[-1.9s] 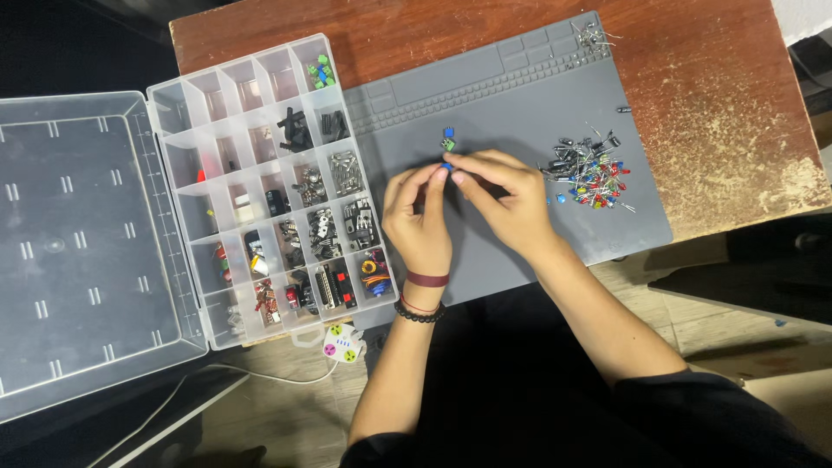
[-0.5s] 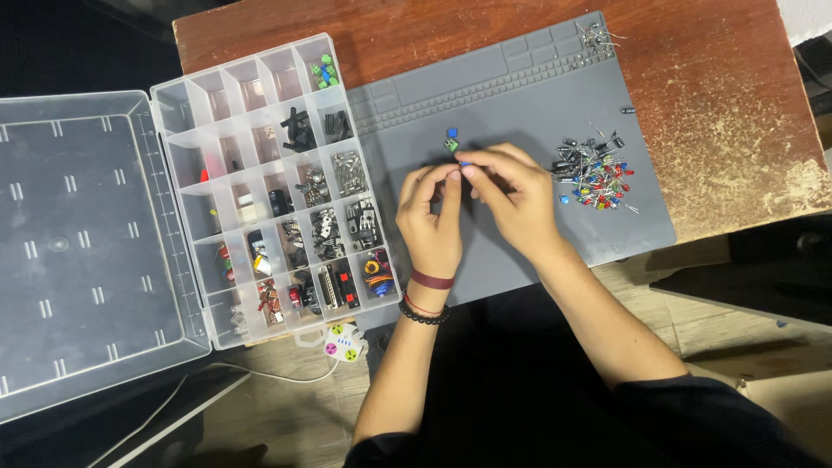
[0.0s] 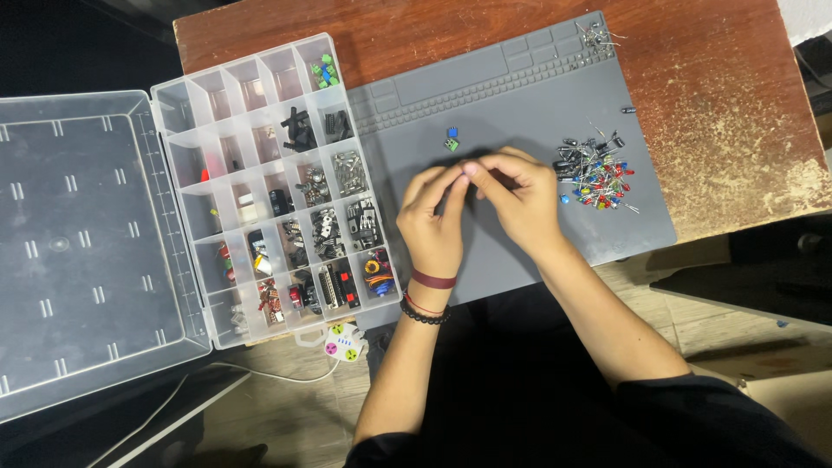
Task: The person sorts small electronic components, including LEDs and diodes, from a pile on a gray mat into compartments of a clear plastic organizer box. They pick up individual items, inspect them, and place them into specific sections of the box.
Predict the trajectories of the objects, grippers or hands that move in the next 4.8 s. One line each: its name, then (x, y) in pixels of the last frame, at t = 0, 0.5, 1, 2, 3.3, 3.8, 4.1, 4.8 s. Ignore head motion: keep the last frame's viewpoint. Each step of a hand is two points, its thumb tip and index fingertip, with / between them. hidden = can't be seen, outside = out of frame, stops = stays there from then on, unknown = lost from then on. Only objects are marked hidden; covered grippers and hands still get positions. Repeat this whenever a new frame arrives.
blue terminal block: (457, 168) (449, 172) (459, 171) hidden (455, 177) (458, 173) (460, 171) (474, 155)
left hand: (462, 175)/(463, 164) (436, 174)/(453, 178) (440, 172)/(451, 172) (473, 181)/(468, 161) (442, 176)/(454, 173) (452, 175)/(469, 163) (445, 175)/(462, 166) (442, 173)/(464, 184)
right hand: (469, 165)/(467, 170) (457, 177)/(451, 161) (463, 174)/(459, 164) (470, 167)/(473, 157) (464, 173)/(451, 165) (469, 167)/(471, 164) (479, 161)/(463, 157) (480, 154)/(470, 152)

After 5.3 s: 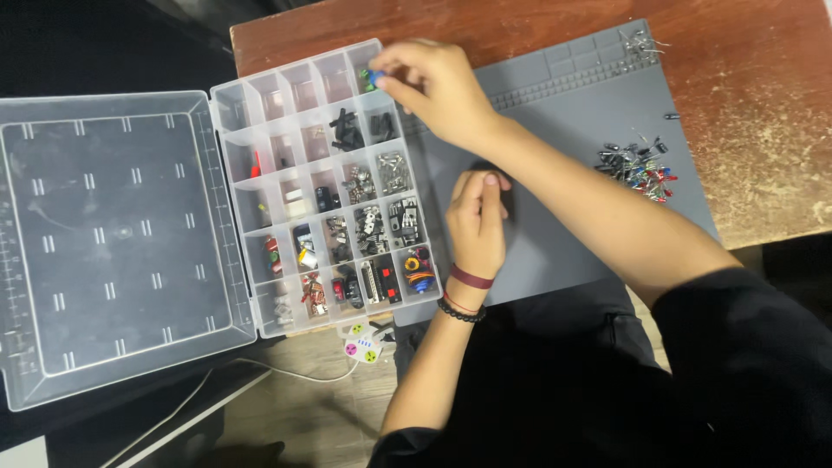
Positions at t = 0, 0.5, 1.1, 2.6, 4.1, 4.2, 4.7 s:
green terminal block: (495, 147) (495, 147) (503, 158) (514, 169) (510, 170) stops
left hand: (486, 178)/(506, 193) (481, 175)/(506, 186) (476, 174)/(499, 184) (497, 174)/(509, 182) (505, 174)/(507, 173) (507, 175)/(506, 176) (506, 177)/(499, 169)
right hand: (378, 81)/(373, 72) (499, 113)/(494, 110) (501, 162)/(502, 151) (514, 175)/(514, 163) (509, 179)/(513, 166) (509, 182)/(513, 167) (508, 178)/(504, 164)

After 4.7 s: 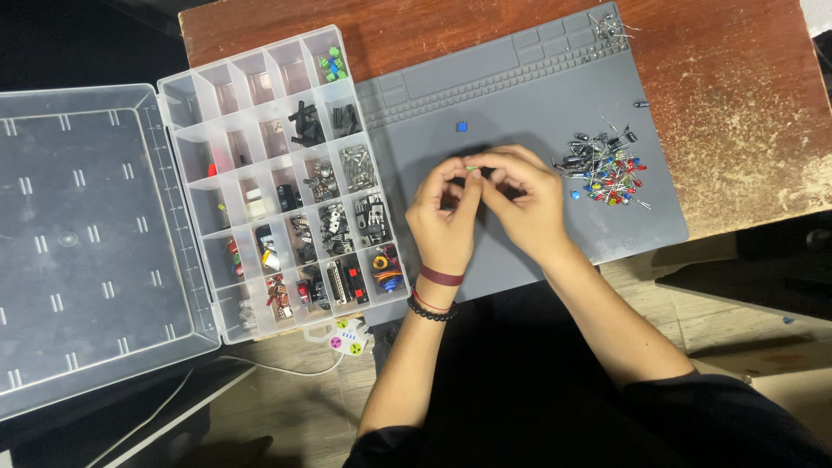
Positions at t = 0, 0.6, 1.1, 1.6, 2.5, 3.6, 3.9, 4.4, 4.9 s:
green terminal block: (471, 168) (479, 163) (477, 164) (483, 159) (486, 166) (479, 144) (386, 76) hidden hidden
left hand: (473, 172)/(465, 164) (472, 173)/(464, 153) (468, 178)/(450, 141) (462, 174)/(454, 146) (481, 175)/(480, 155) (453, 167)/(477, 178) (471, 177)/(488, 189) (472, 177)/(485, 193) (469, 169)/(482, 187)
right hand: (475, 173)/(470, 159) (485, 165)/(484, 149) (480, 168)/(477, 150) (481, 164)/(481, 146) (497, 155)/(484, 181) (482, 152)/(479, 140) (388, 86)/(388, 74) (351, 66)/(337, 52) (466, 142)/(459, 137)

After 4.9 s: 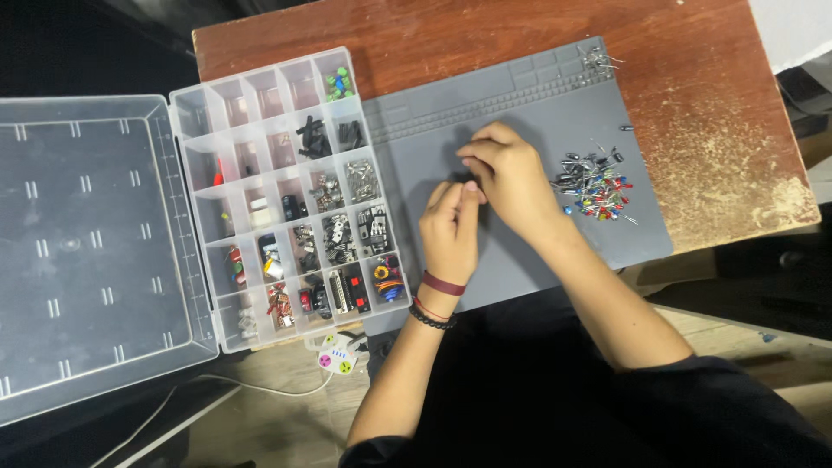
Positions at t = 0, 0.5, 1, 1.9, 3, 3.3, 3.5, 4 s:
left hand: (471, 183)/(483, 200) (471, 187)/(474, 168) (457, 181)/(462, 169) (473, 186)/(475, 170) (462, 184)/(471, 180) (479, 190)/(481, 170) (480, 190)/(479, 171) (456, 185)/(469, 198)
right hand: (467, 158)/(460, 154) (479, 173)/(477, 162) (478, 180)/(478, 167) (481, 177)/(478, 179) (475, 181)/(471, 170) (481, 180)/(489, 172) (480, 180)/(481, 186) (467, 193)/(465, 178)

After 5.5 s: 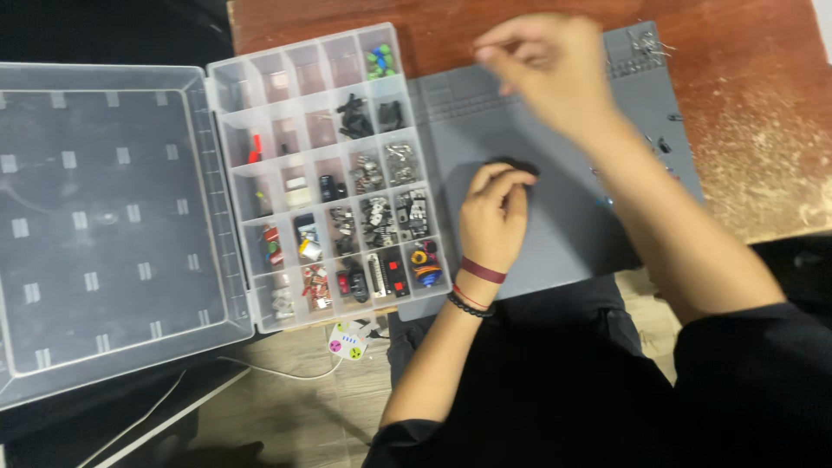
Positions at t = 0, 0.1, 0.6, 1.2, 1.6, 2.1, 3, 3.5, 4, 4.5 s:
small black capacitor: (673, 117) (676, 117) (686, 119) (535, 152) hidden hidden hidden hidden hidden (530, 151)
left hand: (515, 187)/(535, 182) (514, 187)/(535, 182) (517, 186)/(542, 184) (519, 171)/(513, 140) (518, 175)/(522, 157) (491, 167)/(501, 193) (524, 172)/(529, 149) (516, 169)/(525, 170) (504, 167)/(511, 182) (523, 176)/(526, 152)
right hand: (482, 51)/(479, 51) (545, 49)/(550, 42) (686, 131)/(689, 112) (540, 158)/(539, 143) (522, 167)/(527, 165) (509, 181)/(507, 170) (525, 163)/(535, 154) (525, 164)/(525, 166) (513, 171)/(512, 163) (531, 159)/(533, 142)

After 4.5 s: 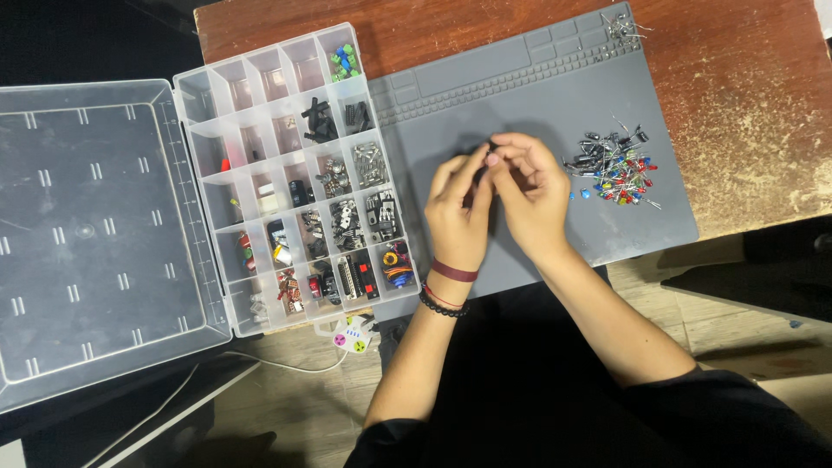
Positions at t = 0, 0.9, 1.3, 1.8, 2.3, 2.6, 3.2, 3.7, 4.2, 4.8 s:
small black capacitor: hidden hidden hidden hidden hidden hidden hidden hidden (588, 142) (477, 159)
left hand: (486, 173)/(486, 149) (462, 165)/(475, 184) (460, 164)/(473, 192) (452, 168)/(456, 164) (466, 180)/(439, 155) (466, 182)/(446, 158) (457, 174)/(459, 177) (468, 172)/(469, 165) (468, 172)/(471, 164) (470, 168)/(470, 153)
right hand: (494, 155)/(494, 137) (474, 172)/(470, 158) (472, 174)/(470, 157) (496, 140)/(474, 123) (276, 158)/(268, 155) (251, 158)/(220, 145) (358, 112)/(357, 104) (592, 123)/(591, 109) (599, 141)/(596, 138) (478, 148)/(485, 136)

